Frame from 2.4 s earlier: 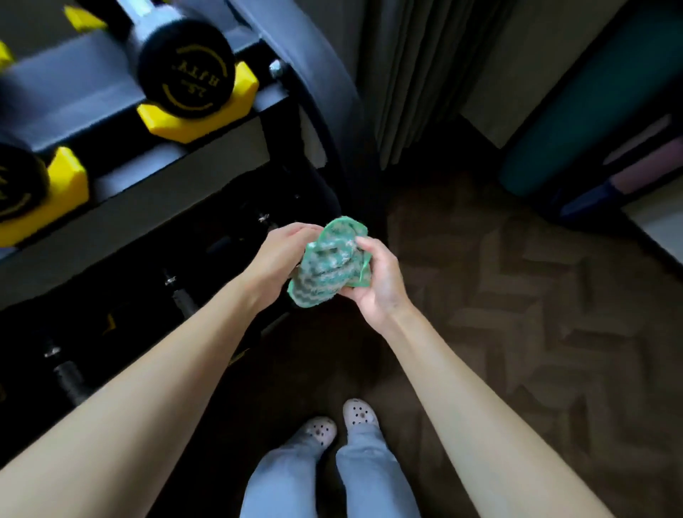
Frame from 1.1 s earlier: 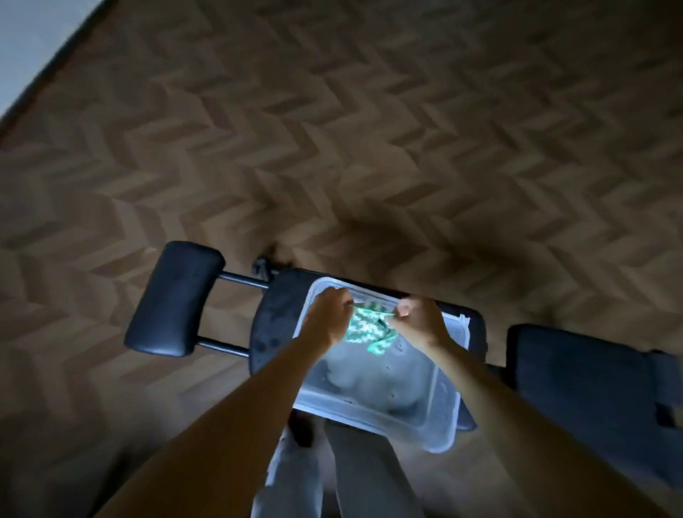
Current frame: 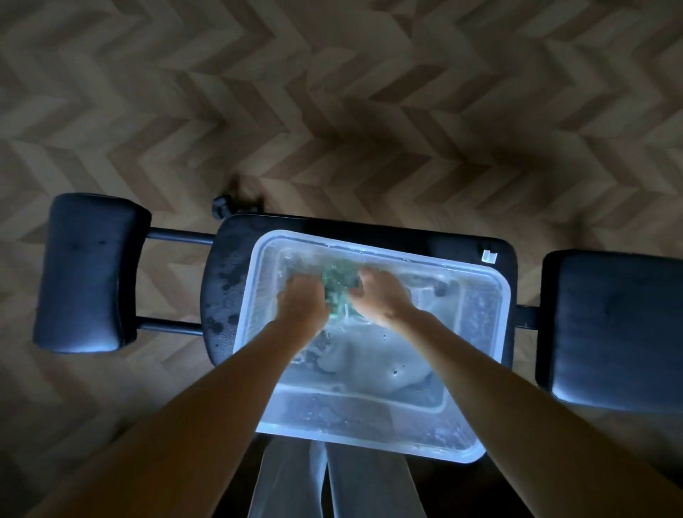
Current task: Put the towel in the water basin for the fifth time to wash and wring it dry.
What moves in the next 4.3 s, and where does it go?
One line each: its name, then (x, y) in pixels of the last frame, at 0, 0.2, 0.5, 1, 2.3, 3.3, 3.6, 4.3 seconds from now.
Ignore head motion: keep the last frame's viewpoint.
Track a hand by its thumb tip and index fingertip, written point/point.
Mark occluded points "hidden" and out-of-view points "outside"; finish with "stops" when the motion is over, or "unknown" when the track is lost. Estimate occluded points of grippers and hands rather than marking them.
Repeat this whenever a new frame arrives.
green and white zigzag towel: (339, 286) (340, 296) (346, 315) (338, 324) (359, 355) (360, 354) (364, 352) (390, 347)
left hand: (320, 293)/(315, 288) (308, 304)/(318, 286) (348, 292)/(337, 278) (317, 320)/(313, 307) (331, 349)/(333, 341) (339, 360)/(336, 359) (346, 345)/(347, 342) (355, 366)/(355, 347)
right hand: (355, 289)/(355, 291) (348, 316)/(349, 281) (368, 300)/(357, 283) (358, 336)/(364, 333) (380, 369)/(385, 358) (388, 370)/(376, 363) (371, 358)/(371, 344) (431, 334)/(419, 333)

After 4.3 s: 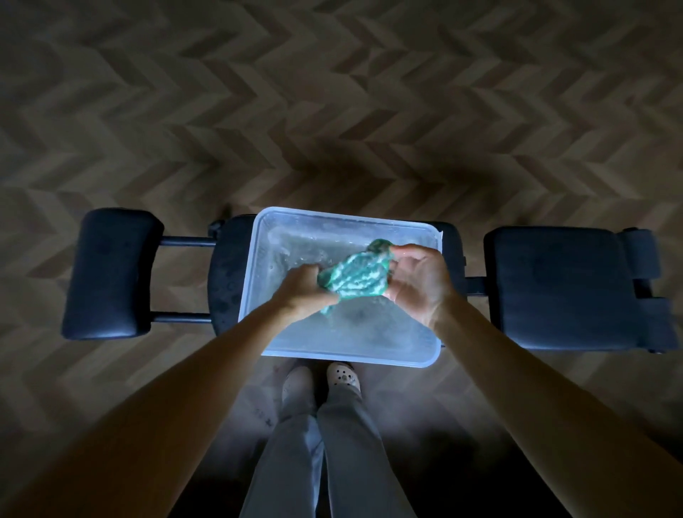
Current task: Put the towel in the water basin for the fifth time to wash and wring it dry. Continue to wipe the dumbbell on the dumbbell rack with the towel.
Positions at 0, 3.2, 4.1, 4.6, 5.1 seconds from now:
green and white zigzag towel: (357, 273) (331, 264) hidden hidden outside
left hand: (335, 299)/(335, 286) (326, 271)/(315, 252) unknown
right hand: (382, 252)/(373, 250) (335, 292)/(347, 248) unknown

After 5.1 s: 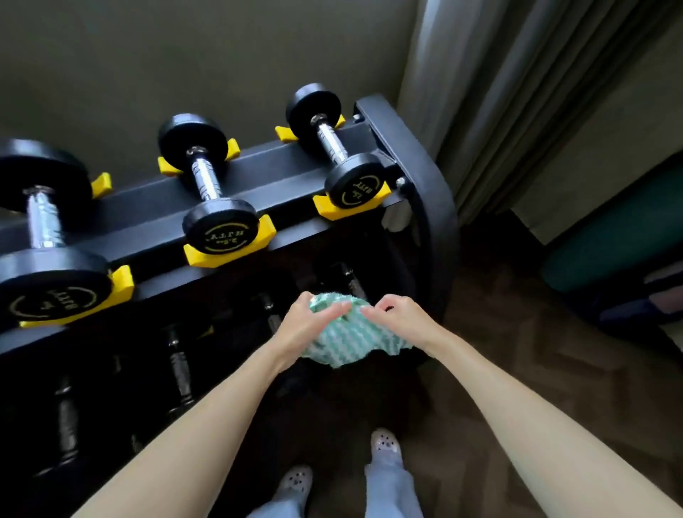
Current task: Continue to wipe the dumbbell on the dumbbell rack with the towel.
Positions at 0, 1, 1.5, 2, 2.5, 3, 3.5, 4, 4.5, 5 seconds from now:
green and white zigzag towel: (349, 333) (379, 326) (383, 322) (386, 319) (385, 319) (379, 320) (384, 325) (308, 365) (283, 362) (307, 343)
left hand: (348, 302)/(331, 308) (348, 326)/(344, 332) (404, 321)/(394, 310) (410, 330)/(407, 318) (364, 327)/(354, 320) (369, 331)/(349, 322) (396, 314)/(393, 308) (314, 363)/(311, 352) (272, 375)/(251, 373) (319, 359)/(313, 343)
right hand: (360, 308)/(370, 318) (403, 306)/(408, 311) (421, 336)/(414, 330) (425, 333)/(415, 326) (390, 335)/(372, 318) (379, 331)/(373, 315) (407, 307)/(396, 305) (326, 357)/(322, 353) (293, 365)/(299, 340) (322, 349)/(310, 350)

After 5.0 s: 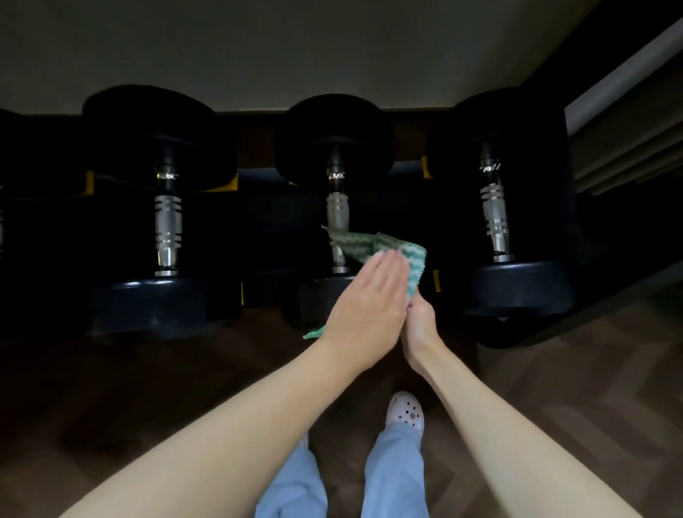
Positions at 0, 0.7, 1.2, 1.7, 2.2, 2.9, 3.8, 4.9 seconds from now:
green and white zigzag towel: (384, 260) (419, 356) (369, 257) (323, 182) (336, 200) (337, 254) (527, 226) (487, 219)
left hand: (401, 295)/(394, 263) (406, 337)/(397, 291) (313, 183)/(306, 194) (285, 166)/(304, 178) (325, 188)/(323, 197) (328, 256)/(327, 256) (521, 198)/(494, 179) (480, 199)/(487, 210)
right hand: (404, 279)/(383, 273) (439, 329)/(441, 312) (422, 227)/(446, 207) (358, 177)/(352, 176) (344, 190)/(347, 205) (337, 258)/(341, 264) (567, 208)/(548, 204) (491, 198)/(487, 209)

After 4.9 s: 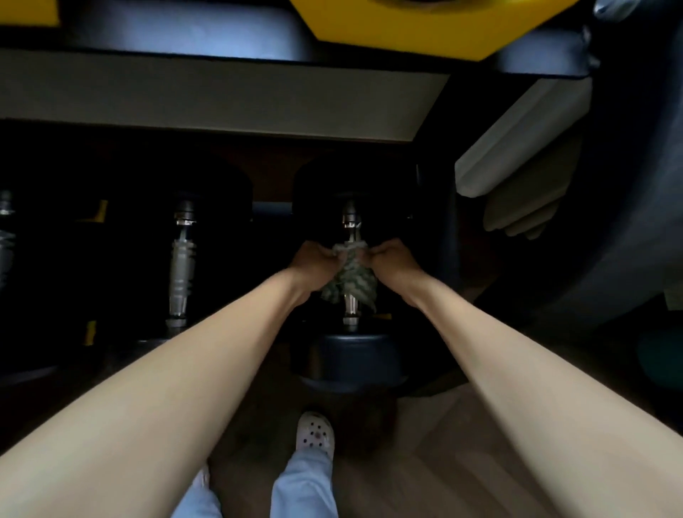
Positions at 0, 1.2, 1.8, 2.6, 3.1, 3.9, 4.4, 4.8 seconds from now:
green and white zigzag towel: (351, 276) (314, 303) (277, 288) (175, 228) (133, 317) (248, 367) (154, 316) (101, 392)
left hand: (344, 254)/(347, 267) (291, 281)/(289, 276) (262, 281)/(258, 257) (103, 302)/(130, 305) (73, 308)/(115, 304) (42, 336)/(79, 321) (54, 333)/(86, 324) outside
right hand: (358, 253)/(355, 264) (347, 293)/(324, 274) (293, 258)/(305, 236) (182, 234)/(180, 213) (150, 317)/(125, 317) (261, 350)/(235, 348) (153, 313)/(156, 300) (115, 390)/(97, 398)

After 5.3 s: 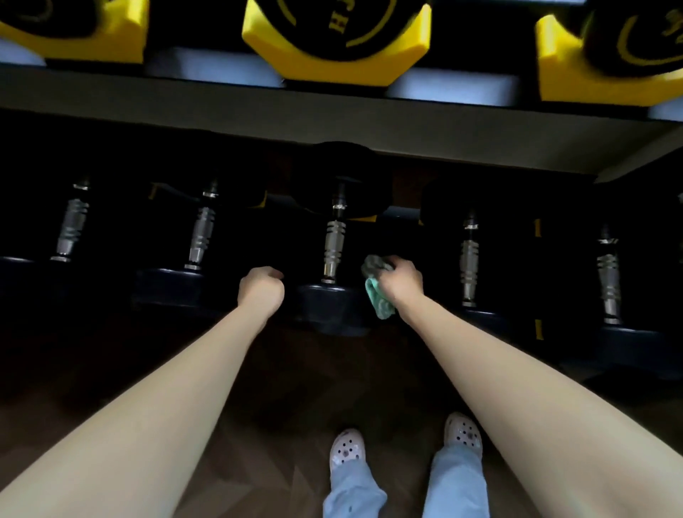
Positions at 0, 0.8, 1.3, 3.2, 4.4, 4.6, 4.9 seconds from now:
green and white zigzag towel: (377, 285) (293, 278) (307, 295) (235, 273) (144, 295) outside hidden
left hand: (265, 285)/(279, 272) (244, 271)/(260, 263) (244, 297)/(256, 283) (146, 332)/(154, 326) (43, 331)/(70, 302) outside unknown
right hand: (376, 272)/(378, 264) (294, 273)/(276, 271) (289, 321)/(289, 325) (249, 250)/(244, 240) (137, 312)/(128, 325) outside unknown

